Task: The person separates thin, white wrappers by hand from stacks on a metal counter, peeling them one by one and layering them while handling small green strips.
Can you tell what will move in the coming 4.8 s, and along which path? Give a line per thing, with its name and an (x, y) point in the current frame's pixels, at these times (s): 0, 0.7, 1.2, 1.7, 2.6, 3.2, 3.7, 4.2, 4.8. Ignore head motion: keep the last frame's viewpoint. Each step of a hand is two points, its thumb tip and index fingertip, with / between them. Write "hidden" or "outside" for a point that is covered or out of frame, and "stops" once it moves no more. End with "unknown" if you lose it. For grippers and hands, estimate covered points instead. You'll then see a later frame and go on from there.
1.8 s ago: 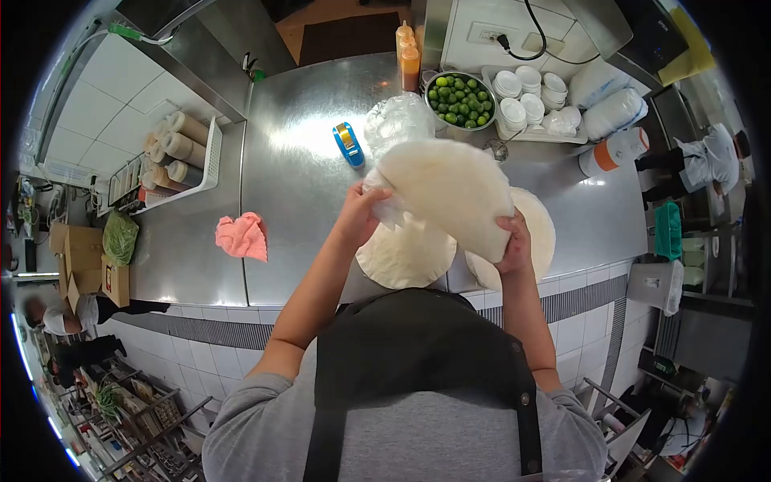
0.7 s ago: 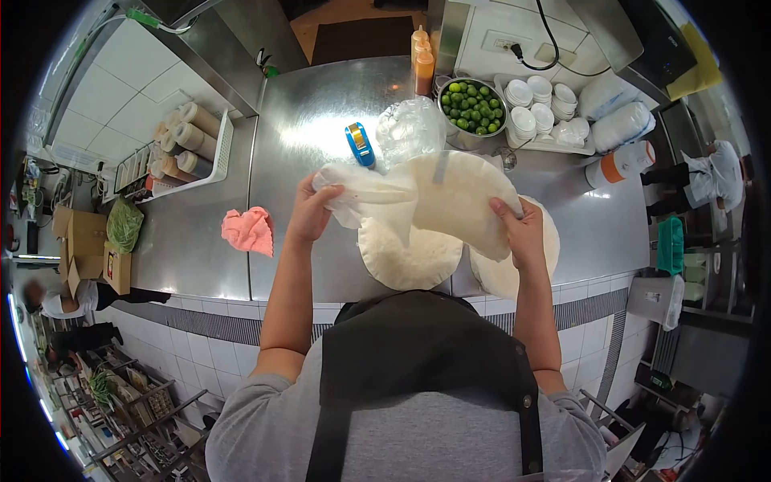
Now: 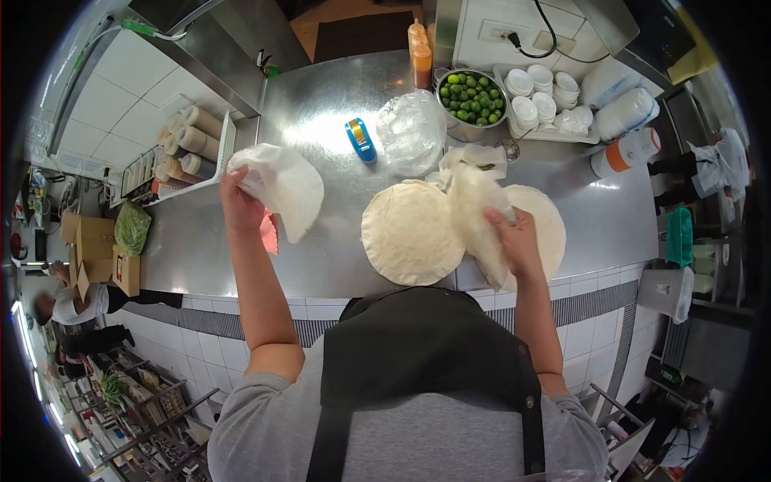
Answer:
thin white round wrapper: (284, 186) (470, 190) (563, 187) (523, 239) stops
thin white round wrapper: (478, 222) (534, 241) (534, 241) hidden hidden hidden hidden hidden hidden
left hand: (243, 167)/(251, 150) (448, 159)/(447, 135) (537, 180)/(535, 171) (482, 247)/(496, 245) (502, 252)/(509, 205) (379, 228)/(367, 209) (371, 220)/(366, 218) (411, 215)/(412, 207) (421, 215)/(418, 205)
right hand: (489, 210)/(483, 207) (521, 227)/(502, 185) (607, 225)/(610, 215) (540, 286)/(539, 276) (511, 220)/(527, 196) unknown

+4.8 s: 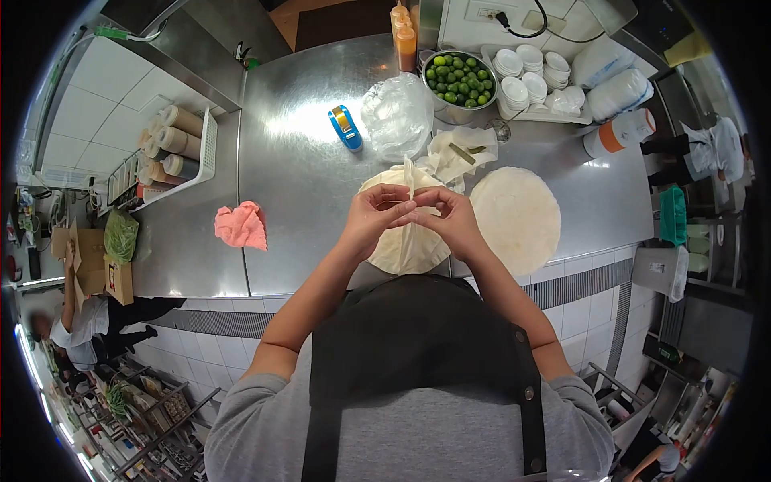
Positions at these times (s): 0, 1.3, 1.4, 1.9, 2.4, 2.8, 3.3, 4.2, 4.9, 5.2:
white wrapper with green strip: (407, 217) (407, 216) (408, 215) (410, 216) (406, 217) (407, 216) (400, 209) (399, 192) (408, 220) (394, 224)
left hand: (412, 203)/(408, 193) (412, 201)/(408, 197) (413, 202)/(408, 197) (412, 205)/(410, 199) (404, 212)/(402, 203) (404, 217)/(403, 209) (403, 210)/(402, 217) (391, 219)/(390, 219) (405, 267)/(406, 256) (387, 196)/(396, 181)
right hand: (412, 217)/(415, 204) (422, 207)/(417, 208) (421, 209)/(417, 210) (419, 212)/(419, 214) (415, 215)/(418, 218) (416, 200)/(415, 210) (403, 217)/(391, 220) (438, 191)/(428, 180) (428, 179)/(429, 185) (405, 207)/(420, 210)

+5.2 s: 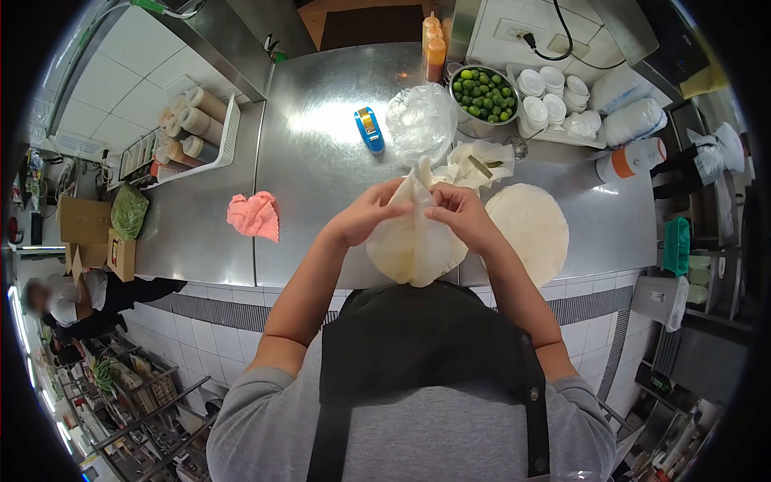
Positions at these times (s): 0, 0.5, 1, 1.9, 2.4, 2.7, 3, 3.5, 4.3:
white wrapper with green strip: (414, 227) (429, 208) (425, 200) (424, 195) (409, 202) (407, 203) (409, 184) (395, 192) (413, 221)
thin white round wrapper: hidden hidden hidden hidden (449, 187) (439, 182) (438, 169) (458, 189) (518, 226)
thin white round wrapper: hidden hidden hidden hidden hidden hidden hidden (458, 189) (518, 226)
left hand: (411, 198)/(419, 186) (406, 182)/(413, 186) (398, 190)/(406, 191) (395, 166)/(392, 166) (420, 205)/(415, 195) (402, 193)/(396, 187) (402, 190)/(396, 183) (361, 160)/(368, 165) (375, 197)/(369, 210)
right hand: (426, 211)/(440, 215) (475, 211)/(484, 218) (470, 180)/(462, 180) (500, 192)/(490, 188) (457, 202)/(469, 164) (445, 181)/(462, 153) (445, 191)/(445, 179) (490, 174)/(491, 181) (562, 204)/(569, 223)

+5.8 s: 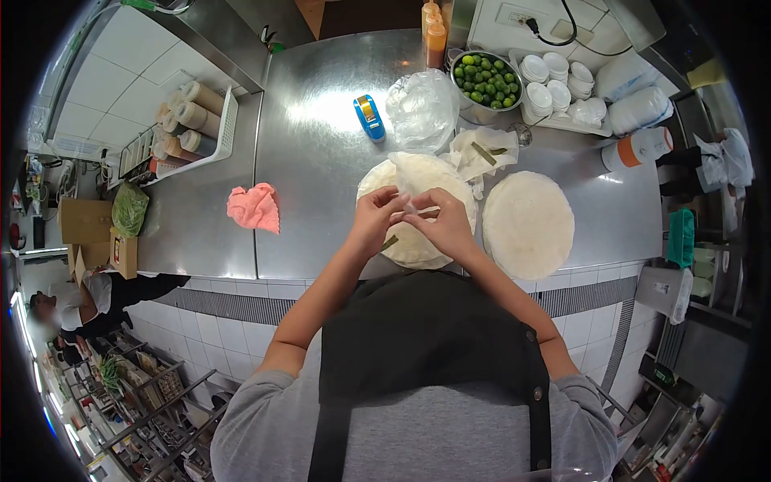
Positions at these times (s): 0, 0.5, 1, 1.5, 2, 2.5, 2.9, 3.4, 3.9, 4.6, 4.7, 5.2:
thin white round wrapper: (411, 199) (423, 200) (423, 201) (421, 206) (425, 208) (424, 204) (423, 204) (423, 203) (426, 198) (425, 203) (428, 204) (432, 202)
thin white round wrapper: (411, 199) (423, 200) (423, 201) (421, 206) (425, 208) (424, 204) (421, 204) (420, 203) (423, 198) (423, 203) (426, 203) (430, 201)
left hand: (406, 202)/(407, 193) (421, 208)/(421, 188) (420, 210)/(418, 189) (415, 213)/(415, 191) (420, 215)/(421, 189) (428, 202)/(425, 188) (418, 201)/(417, 191) (421, 200)/(422, 193) (391, 174)/(391, 190) (415, 170)/(407, 167) (409, 172)/(405, 170) (427, 183)/(432, 181)
right hand: (407, 215)/(415, 205) (426, 213)/(429, 201) (432, 199)/(433, 202) (429, 202)/(433, 202) (430, 203)/(430, 195) (431, 196)/(433, 196) (433, 197)/(434, 196) (428, 182)/(435, 185) (452, 175)/(457, 182) (446, 185)/(450, 192) (453, 189)/(457, 196) (439, 178)/(449, 174)

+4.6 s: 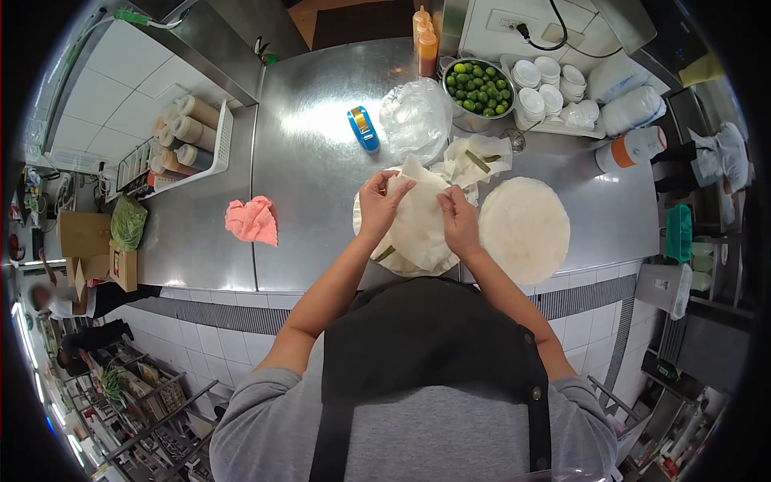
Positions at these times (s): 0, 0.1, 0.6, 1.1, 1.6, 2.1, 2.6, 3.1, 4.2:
thin white round wrapper: (420, 213) (423, 214) (427, 212) (411, 216) (412, 219) (401, 213) (413, 201) (419, 208) (422, 205)
thin white round wrapper: (418, 213) (421, 214) (425, 212) (409, 215) (409, 219) (398, 213) (411, 201) (416, 208) (419, 205)
left hand: (409, 181)/(402, 178) (404, 183)/(400, 181) (422, 194)/(427, 192) (391, 186)/(391, 184) (401, 178)/(398, 179) (407, 185)/(411, 188) (394, 177)/(401, 187) (413, 192)/(410, 188) (416, 188)/(412, 193)
right hand: (440, 196)/(445, 202) (448, 199)/(452, 206) (433, 189)/(443, 184) (433, 202)/(435, 209) (444, 206)/(461, 218) (415, 210)/(414, 204) (435, 199)/(430, 188) (436, 197)/(443, 182) (439, 191)/(452, 197)

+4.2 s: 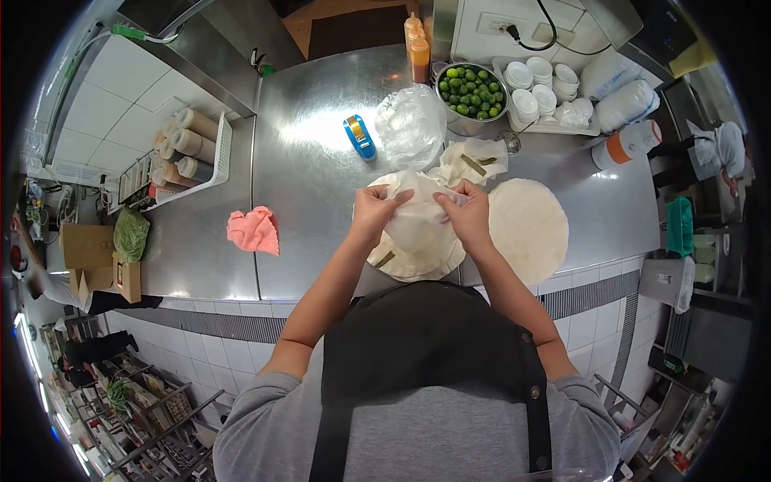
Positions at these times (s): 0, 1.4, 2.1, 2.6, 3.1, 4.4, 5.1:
thin white round wrapper: (418, 211) (414, 205) (413, 211) (403, 199) (416, 192) (468, 193) (532, 228)
thin white round wrapper: (416, 211) (412, 205) (411, 211) (400, 199) (409, 193) (327, 185) (350, 207)
left hand: (412, 194)/(408, 199) (413, 194)/(411, 192) (407, 189)/(407, 189) (380, 183)/(382, 176) (393, 180)/(389, 181) (282, 158)/(289, 156) (318, 168)/(322, 165)
right hand: (435, 196)/(447, 202) (418, 198)/(422, 195) (425, 193)/(429, 195) (426, 194)/(433, 200) (450, 188)/(462, 198) (511, 189)/(504, 195) (587, 215)/(574, 211)

